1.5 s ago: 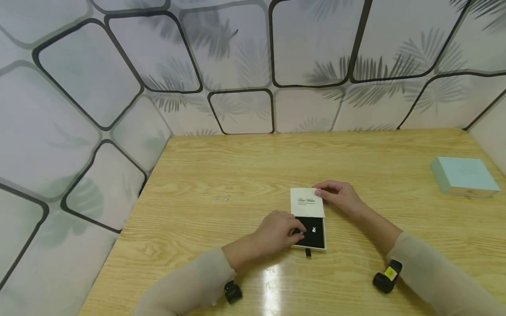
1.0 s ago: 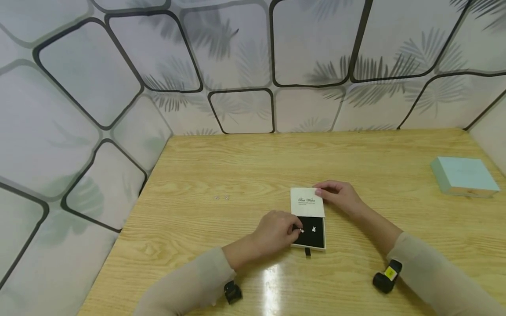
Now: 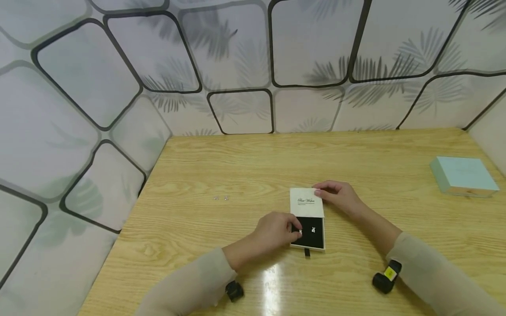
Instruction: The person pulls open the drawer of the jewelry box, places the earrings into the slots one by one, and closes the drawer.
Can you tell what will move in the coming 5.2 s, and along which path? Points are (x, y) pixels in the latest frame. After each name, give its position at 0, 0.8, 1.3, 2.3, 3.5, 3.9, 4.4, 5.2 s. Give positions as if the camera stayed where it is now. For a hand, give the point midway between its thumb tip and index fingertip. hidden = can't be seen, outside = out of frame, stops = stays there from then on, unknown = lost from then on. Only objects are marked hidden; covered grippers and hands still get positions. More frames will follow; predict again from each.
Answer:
left hand: (301, 232) (300, 231) (300, 227) (303, 224) (290, 249) (300, 259) (312, 259) (314, 254)

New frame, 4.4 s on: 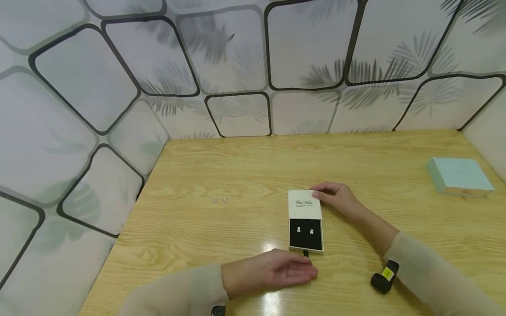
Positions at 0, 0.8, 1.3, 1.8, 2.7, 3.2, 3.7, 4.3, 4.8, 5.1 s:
left hand: (310, 261) (313, 255) (316, 253) (313, 244) (311, 235) (311, 227) (309, 223) (281, 221) (286, 200) (291, 201)

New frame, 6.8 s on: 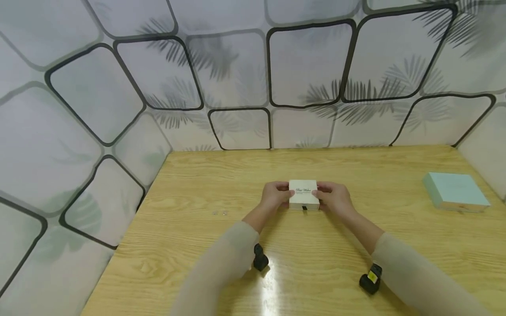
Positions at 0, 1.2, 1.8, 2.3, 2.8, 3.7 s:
white jewelry box with drawer: (304, 194) (299, 172) stops
left hand: (292, 187) (287, 166) (286, 174) (292, 187) (306, 187) (332, 182)
right hand: (313, 187) (309, 166) (314, 167) (329, 172) (344, 172) (378, 170)

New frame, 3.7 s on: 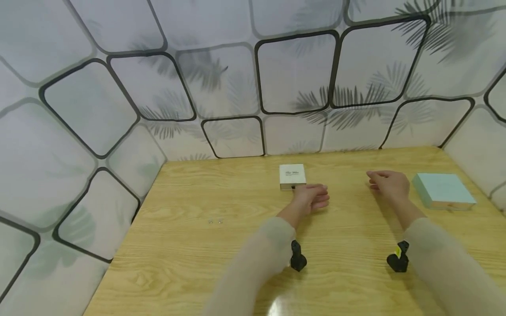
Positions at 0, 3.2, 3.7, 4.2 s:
light blue jewelry box with drawer: (444, 190) (413, 207) (396, 207) (379, 207)
right hand: (368, 172) (429, 202) unknown

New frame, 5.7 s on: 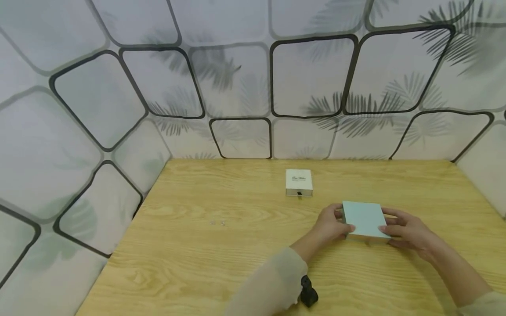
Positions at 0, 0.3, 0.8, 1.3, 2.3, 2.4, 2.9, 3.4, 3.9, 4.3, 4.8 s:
light blue jewelry box with drawer: (365, 221) (357, 221) (345, 223) (332, 224) (308, 225) (305, 225) (304, 225) (303, 227) stops
left hand: (348, 216) (341, 217) (329, 219) (317, 221) (293, 221) (291, 221) (290, 220) (290, 223) (290, 226) (287, 229) (277, 236)
right hand: (379, 219) (371, 219) (358, 221) (345, 223) (321, 223) (318, 222) (317, 218) (313, 213) stops

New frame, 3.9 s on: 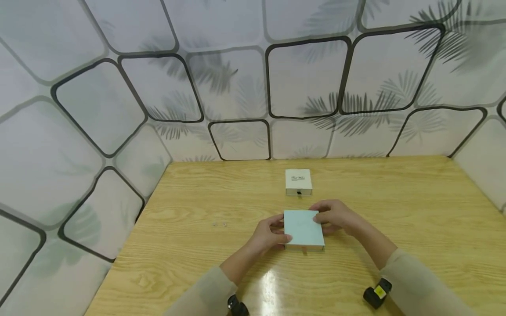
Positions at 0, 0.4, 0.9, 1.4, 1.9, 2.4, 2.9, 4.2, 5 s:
left hand: (290, 225) (288, 228) (278, 236) (289, 252) (301, 253) (308, 250) (310, 252) (314, 276) (314, 294)

